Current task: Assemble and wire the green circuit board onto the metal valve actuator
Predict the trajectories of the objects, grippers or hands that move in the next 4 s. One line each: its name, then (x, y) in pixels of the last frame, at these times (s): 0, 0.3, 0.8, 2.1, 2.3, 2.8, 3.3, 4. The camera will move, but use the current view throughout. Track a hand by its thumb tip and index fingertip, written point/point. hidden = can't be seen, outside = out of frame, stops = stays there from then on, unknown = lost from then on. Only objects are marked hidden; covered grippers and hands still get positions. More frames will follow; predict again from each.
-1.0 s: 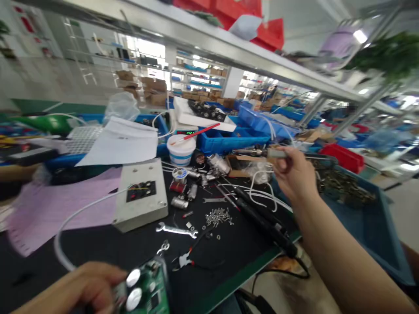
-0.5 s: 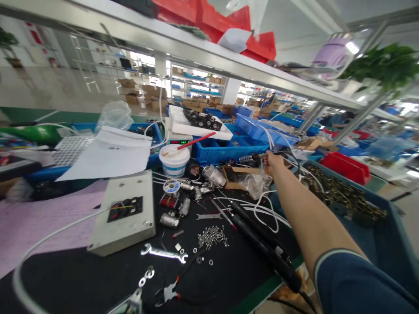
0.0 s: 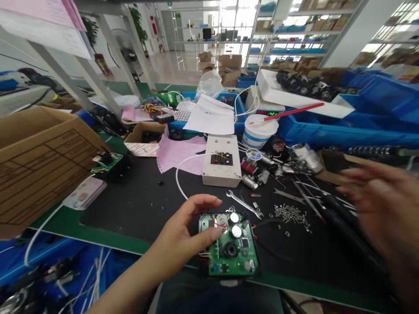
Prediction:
metal valve actuator with green circuit board: (229, 247) (228, 250) (230, 251) (238, 251) (233, 249) (226, 249) stops
left hand: (220, 228)/(217, 204) (203, 219)/(208, 215) (204, 231)/(220, 229) (156, 215)/(156, 211) (156, 214)/(158, 210) (181, 218)/(184, 217) (193, 223)/(198, 224) (197, 225)/(201, 231)

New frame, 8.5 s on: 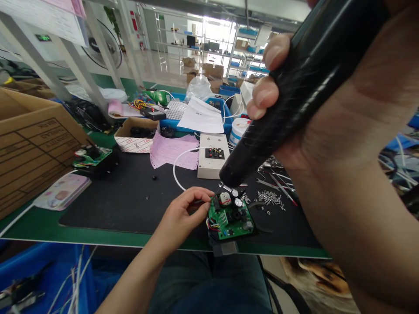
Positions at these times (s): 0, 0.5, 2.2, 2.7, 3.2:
black electric screwdriver: hidden (293, 83) (274, 80) (267, 87) (352, 194)

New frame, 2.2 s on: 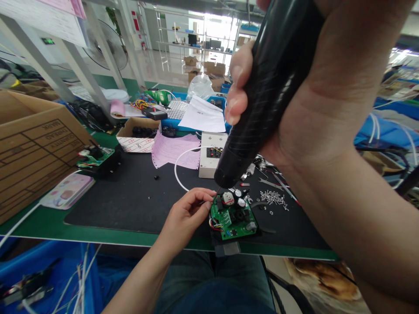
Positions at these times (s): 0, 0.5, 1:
black electric screwdriver: (275, 74) (268, 82) (361, 196)

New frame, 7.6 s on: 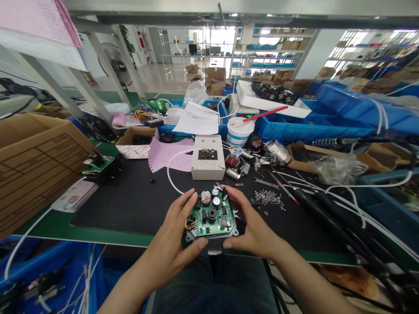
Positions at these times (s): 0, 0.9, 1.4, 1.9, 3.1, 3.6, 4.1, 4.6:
metal valve actuator with green circuit board: (211, 217) (206, 217) (198, 203) (195, 190) (194, 193) (201, 200) (201, 235) (204, 247)
black electric screwdriver: (344, 214) (352, 215) (335, 205) stops
left hand: (203, 233)/(199, 195) (204, 228)/(190, 190) (197, 205)/(181, 182) (190, 191)/(183, 179) (193, 195)/(185, 180) (202, 207)/(190, 181) (194, 271)/(180, 203) outside/(170, 214)
right hand: (224, 250)/(223, 189) (334, 205)/(333, 198) (250, 168)/(247, 166) (210, 178)/(201, 175) (211, 190)/(206, 176) (214, 203)/(212, 176) (216, 272)/(223, 202) (211, 281)/(227, 230)

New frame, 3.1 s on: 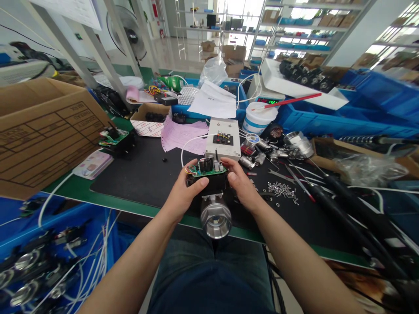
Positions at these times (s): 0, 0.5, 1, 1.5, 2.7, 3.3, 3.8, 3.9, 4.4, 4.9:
metal valve actuator with green circuit board: (208, 175) (216, 182) (216, 216) (219, 227) (221, 186) (220, 182) (220, 163) (221, 162) (222, 163) (216, 175)
left hand: (208, 177)/(198, 162) (218, 189)/(204, 163) (208, 248)/(194, 183) (213, 298)/(184, 193) (223, 202)/(197, 179) (221, 190)/(202, 159) (223, 163)/(209, 147) (224, 162)/(212, 148) (225, 162)/(213, 148) (219, 184)/(200, 158)
right hand: (228, 173)/(220, 160) (232, 187)/(228, 160) (230, 252)/(240, 187) (224, 258)/(245, 215) (246, 188)/(236, 168) (234, 192)/(239, 156) (236, 162)/(231, 150) (236, 161)/(231, 150) (237, 161)/(231, 149) (243, 136)/(240, 133)

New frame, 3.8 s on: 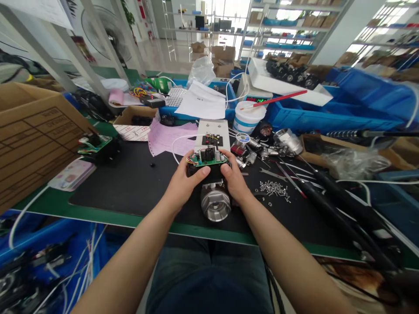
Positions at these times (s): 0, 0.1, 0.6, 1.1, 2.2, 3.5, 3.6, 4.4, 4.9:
metal valve actuator with green circuit board: (208, 166) (209, 165) (210, 166) (204, 179) (213, 182) (211, 167) stops
left hand: (210, 166)/(197, 150) (211, 165)/(200, 150) (212, 165)/(200, 150) (205, 189)/(188, 162) (215, 195)/(195, 159) (203, 159)/(200, 149) (204, 153)/(200, 147) (217, 161)/(206, 162) (216, 162)/(205, 162)
right hand: (223, 165)/(219, 151) (223, 163)/(219, 152) (224, 163)/(220, 150) (232, 136)/(230, 133) (241, 182)/(227, 163) (219, 170)/(222, 153) (219, 170)/(221, 153) (221, 174)/(222, 154) (223, 173)/(227, 147)

